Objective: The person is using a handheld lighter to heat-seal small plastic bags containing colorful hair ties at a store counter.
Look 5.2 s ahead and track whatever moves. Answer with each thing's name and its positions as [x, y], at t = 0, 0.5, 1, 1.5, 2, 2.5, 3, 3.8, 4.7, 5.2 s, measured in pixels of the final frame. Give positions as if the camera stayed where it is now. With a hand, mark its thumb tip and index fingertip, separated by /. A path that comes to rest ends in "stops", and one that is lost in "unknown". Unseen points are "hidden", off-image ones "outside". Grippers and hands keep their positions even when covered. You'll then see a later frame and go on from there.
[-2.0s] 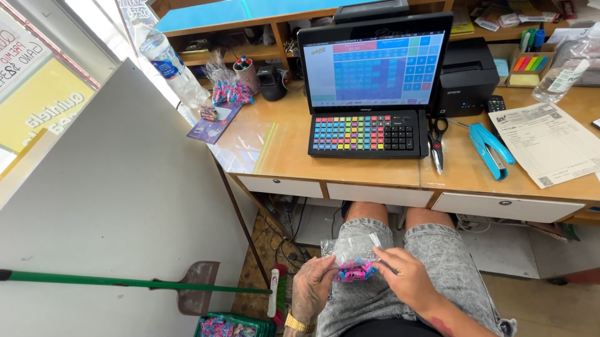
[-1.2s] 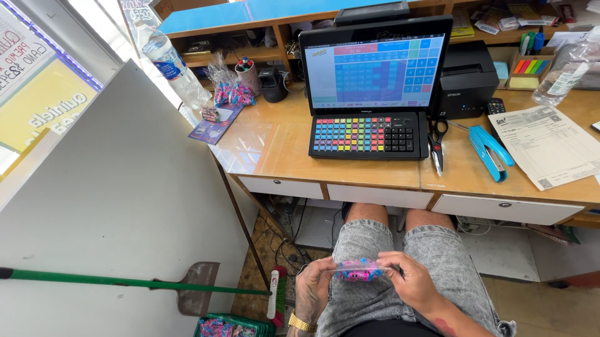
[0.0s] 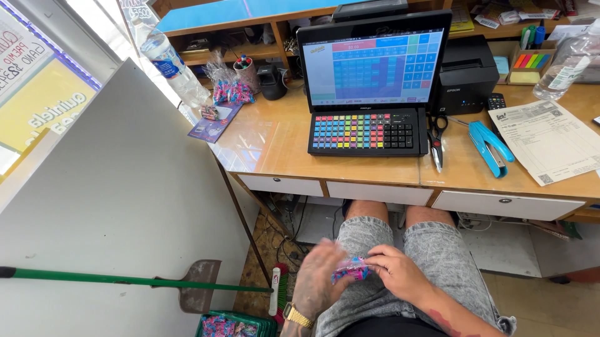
small clear bag of pink and blue items: [352, 270] [354, 270] [369, 273] [368, 271] [368, 271] stops
blue stapler: [489, 148] [489, 148] [489, 148] [482, 136] [485, 170] [387, 263] [387, 264] [407, 258] [395, 269] [407, 263]
left hand: [355, 279]/[348, 253] [339, 270]/[335, 270] [371, 270]/[360, 275] [366, 269]/[363, 273] [366, 265]/[359, 279] [367, 269]/[362, 269] stops
right hand: [375, 267]/[363, 261] [379, 268]/[367, 262] [379, 269]/[368, 265] [471, 142]/[492, 123] [470, 174]/[473, 166] [375, 276]/[376, 253] [380, 272]/[374, 258] [420, 261]/[403, 243] [402, 270]/[401, 259] [412, 273]/[402, 254]

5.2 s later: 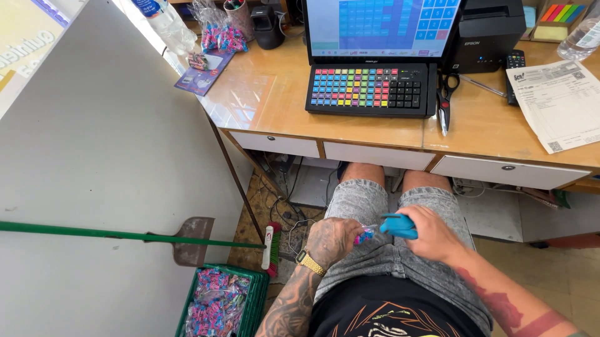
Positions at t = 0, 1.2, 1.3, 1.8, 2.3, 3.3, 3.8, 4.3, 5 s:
small clear bag of pink and blue items: [364, 235] [357, 232] [358, 232] [352, 236] [342, 238] [358, 244] stops
blue stapler: [399, 227] [384, 215] [378, 215] [362, 222] [363, 228] [405, 202] [360, 214] [330, 209] [398, 206]
left hand: [363, 229]/[359, 231] [341, 225]/[341, 223] [341, 224]/[341, 223] [340, 221]/[340, 221] [343, 225]/[343, 224] [346, 251]/[348, 250] [373, 226]/[361, 220] [359, 228]/[358, 224] [374, 225]/[374, 184]
right hand: [404, 236]/[395, 217] [385, 228]/[385, 202] [383, 229]/[381, 202] [380, 233]/[369, 206] [385, 223]/[374, 212] [396, 210]/[408, 202] [363, 211]/[359, 207] [366, 204]/[366, 168] [379, 208]/[384, 185]

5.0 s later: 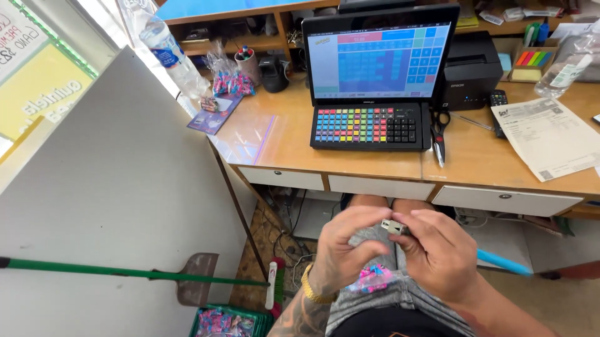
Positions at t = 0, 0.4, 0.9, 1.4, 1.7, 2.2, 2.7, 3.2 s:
blue stapler: [412, 234] [410, 239] [434, 255] [448, 248] [461, 262] [455, 255] [452, 252] [443, 242]
left hand: [392, 253]/[388, 214] [410, 243]/[411, 225] [369, 221]/[368, 208] [392, 209]/[396, 199] [425, 215]/[432, 216] [438, 228]/[439, 219] [446, 234]/[446, 221] [424, 202]/[427, 190]
right hand: [394, 237]/[397, 215] [416, 242]/[417, 226] [449, 290]/[461, 267] [449, 285]/[462, 273] [450, 300]/[463, 287] [455, 283]/[466, 269] [452, 261]/[463, 246] [446, 263]/[456, 246]

